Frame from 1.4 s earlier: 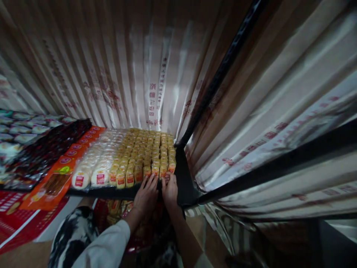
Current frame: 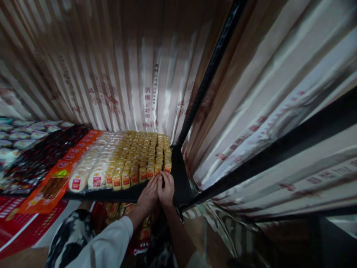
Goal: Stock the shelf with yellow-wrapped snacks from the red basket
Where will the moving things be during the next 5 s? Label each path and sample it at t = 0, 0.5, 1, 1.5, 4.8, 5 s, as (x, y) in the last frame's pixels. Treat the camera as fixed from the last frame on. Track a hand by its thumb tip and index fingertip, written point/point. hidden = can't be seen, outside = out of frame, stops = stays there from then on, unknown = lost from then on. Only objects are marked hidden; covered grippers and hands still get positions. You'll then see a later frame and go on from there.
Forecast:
right hand: (162, 178)/(160, 172) (157, 169)/(160, 163) (156, 163)/(160, 158) (157, 156)/(164, 153) (156, 139)/(161, 138) unknown

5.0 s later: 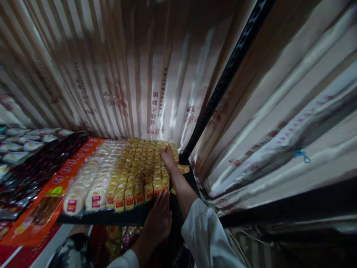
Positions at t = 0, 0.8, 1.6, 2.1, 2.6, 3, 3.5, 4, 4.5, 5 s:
yellow-wrapped snack with red label: (173, 190) (178, 188) (175, 183) (174, 186) (174, 184) (174, 179) (173, 183) stops
yellow-wrapped snack with red label: (184, 169) (184, 169) (184, 169) (184, 169) (184, 169) (184, 169) (182, 173) (181, 168) (178, 162) (175, 162)

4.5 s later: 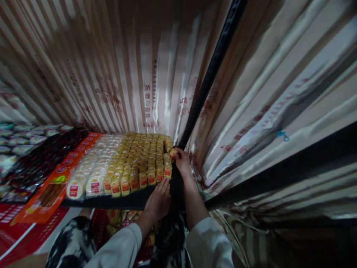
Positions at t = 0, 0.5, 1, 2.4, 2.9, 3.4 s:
right hand: (176, 154)/(174, 149) (172, 156)/(172, 148) (172, 153)/(175, 148) (172, 152)/(167, 150) (175, 150)/(171, 146) (172, 147)/(166, 144)

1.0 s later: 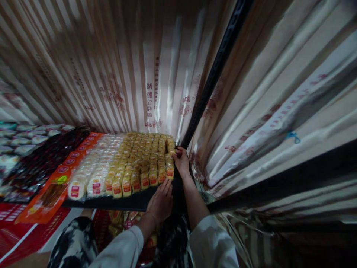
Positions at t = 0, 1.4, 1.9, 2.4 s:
right hand: (174, 154)/(177, 148) (174, 152)/(169, 150) (178, 150)/(173, 146) (174, 147)/(167, 144)

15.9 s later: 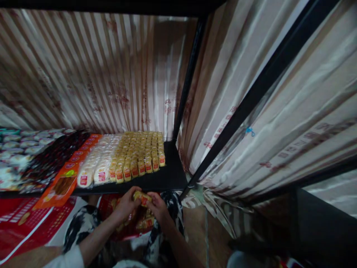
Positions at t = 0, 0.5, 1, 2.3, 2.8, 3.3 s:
yellow-wrapped snack with red label: (142, 199) (166, 157) (171, 141) (169, 139) stops
left hand: (140, 201)/(141, 192) (165, 156)/(166, 150) (169, 140)/(171, 134) unknown
right hand: (145, 201)/(147, 196) (168, 160)/(168, 156) (172, 142)/(172, 140) (168, 141)/(169, 139) unknown

